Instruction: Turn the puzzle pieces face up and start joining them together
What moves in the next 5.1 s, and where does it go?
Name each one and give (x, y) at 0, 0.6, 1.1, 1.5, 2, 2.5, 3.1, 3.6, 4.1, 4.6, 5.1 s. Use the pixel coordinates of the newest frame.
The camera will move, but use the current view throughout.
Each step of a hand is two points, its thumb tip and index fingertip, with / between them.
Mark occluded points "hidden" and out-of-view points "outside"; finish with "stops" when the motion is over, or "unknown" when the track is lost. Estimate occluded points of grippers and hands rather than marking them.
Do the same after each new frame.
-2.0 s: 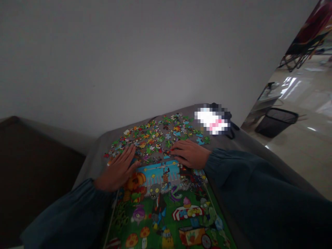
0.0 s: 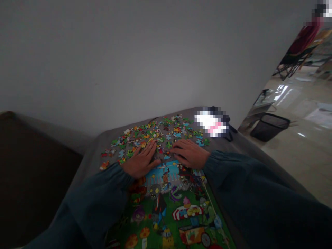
left hand: (161, 160)/(157, 144) (151, 152)/(149, 138) (123, 159)/(120, 148) (134, 163)/(141, 152) (138, 172)/(140, 170) (138, 173)/(140, 170) (139, 175)/(140, 173) (128, 174)/(129, 173) (131, 175)/(130, 177) (133, 169)/(132, 171) (133, 172)/(131, 174)
right hand: (175, 157)/(169, 153) (175, 157)/(170, 151) (175, 157)/(170, 150) (176, 157)/(170, 151) (177, 165)/(177, 162) (178, 165)/(178, 164) (179, 166)/(181, 167) (179, 167)/(181, 166) (181, 163)/(182, 163) (186, 145)/(188, 147) (182, 156)/(191, 161)

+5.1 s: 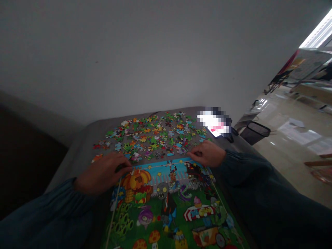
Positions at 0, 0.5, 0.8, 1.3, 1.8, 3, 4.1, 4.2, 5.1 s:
left hand: (133, 168)/(130, 170) (138, 165)/(136, 166) (141, 165)/(139, 165) (142, 166)/(140, 166) (142, 167)/(141, 165) (147, 167)/(152, 159) (154, 169)/(161, 160) (154, 169)/(161, 160) (164, 198)/(169, 179)
right hand: (187, 154)/(195, 160) (179, 150)/(179, 141) (177, 151)/(175, 142) (189, 156)/(180, 155) (192, 173)/(186, 155) (185, 159)/(178, 153) (177, 162)/(169, 159) (176, 162)/(169, 159) (181, 185)/(172, 183)

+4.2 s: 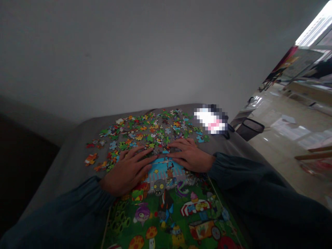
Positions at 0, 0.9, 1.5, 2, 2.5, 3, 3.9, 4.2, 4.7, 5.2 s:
left hand: (150, 168)/(158, 158) (161, 196)/(166, 177) (161, 195)/(169, 177) (164, 204)/(174, 197) (162, 204)/(175, 198) (164, 205)/(174, 198) (163, 203)/(172, 199) (146, 182)/(156, 177) (89, 142)/(89, 135) (158, 193)/(173, 180)
right hand: (173, 160)/(166, 157) (178, 183)/(169, 181) (173, 179)/(169, 174) (176, 181)/(169, 181) (177, 184)/(173, 185) (176, 184)/(171, 183) (175, 182)/(169, 180) (175, 180)/(169, 180) (175, 179)/(169, 179) (173, 181)/(169, 178)

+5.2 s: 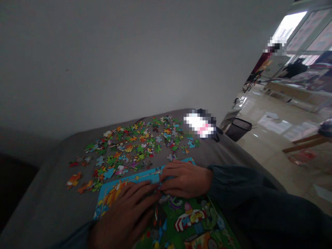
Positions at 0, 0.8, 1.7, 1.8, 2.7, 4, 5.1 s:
left hand: (152, 209)/(166, 193) (152, 213)/(165, 193) (151, 214)/(164, 195) (151, 214)/(164, 195) (150, 211)/(164, 197) (135, 180)/(145, 174) (135, 189)/(144, 183)
right hand: (166, 194)/(162, 191) (174, 156)/(168, 153) (175, 151)/(169, 142) (175, 150)/(170, 141) (173, 154)/(168, 146) (176, 134)/(171, 129) (177, 133)/(174, 132)

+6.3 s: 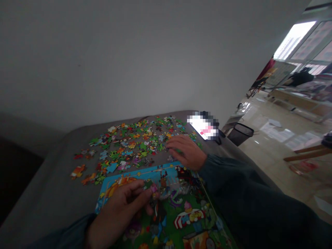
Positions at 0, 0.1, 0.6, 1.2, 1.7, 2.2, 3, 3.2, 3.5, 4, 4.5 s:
green and pink puzzle piece: (151, 187) (151, 187) (151, 186) (149, 185) (147, 183) (151, 188) (149, 201) (152, 194) (153, 191) (156, 196) (157, 196)
dark green puzzle piece: hidden hidden hidden hidden hidden (157, 182) (155, 198) (161, 191) (180, 171) (180, 188) (175, 191)
orange puzzle piece with pale back: hidden hidden (167, 142) (174, 146) (172, 149) stops
left hand: (157, 188)/(152, 200) (157, 189)/(151, 200) (155, 188)/(151, 194) (154, 187)/(149, 191) (152, 185)/(147, 189) (153, 186)/(150, 198) (155, 203)/(157, 206) (155, 204)/(158, 197) (150, 199)/(157, 190) (150, 200)/(160, 197) (150, 200)/(159, 198)
right hand: (170, 152)/(164, 151) (171, 147)/(167, 146) (170, 148)/(166, 147) (177, 140)/(171, 141) (180, 141)/(170, 135) (157, 184)/(161, 176) (157, 203)/(155, 202) (165, 188)/(165, 189) (183, 171)/(182, 171) (186, 194)/(188, 198) (192, 191)/(191, 190)

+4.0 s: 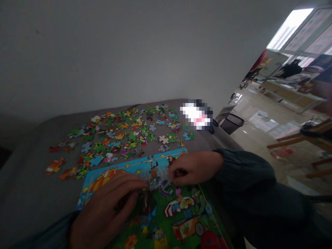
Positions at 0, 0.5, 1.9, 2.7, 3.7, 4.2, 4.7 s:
green and pink puzzle piece: (144, 188) (145, 188) (141, 182) (144, 186) stops
dark green puzzle piece: (170, 179) (165, 182) (152, 180) (150, 181) stops
left hand: (138, 193)/(148, 189) (138, 193)/(148, 191) (138, 187)/(145, 173) (138, 192)/(143, 182) (139, 193)/(148, 187) (121, 175)/(129, 159) (122, 173)/(128, 158)
right hand: (176, 184)/(178, 188) (182, 181)/(181, 180) (158, 181)/(151, 177) (159, 186)/(154, 188) (162, 163)/(156, 162) (167, 144)/(163, 137) (167, 142)/(165, 138)

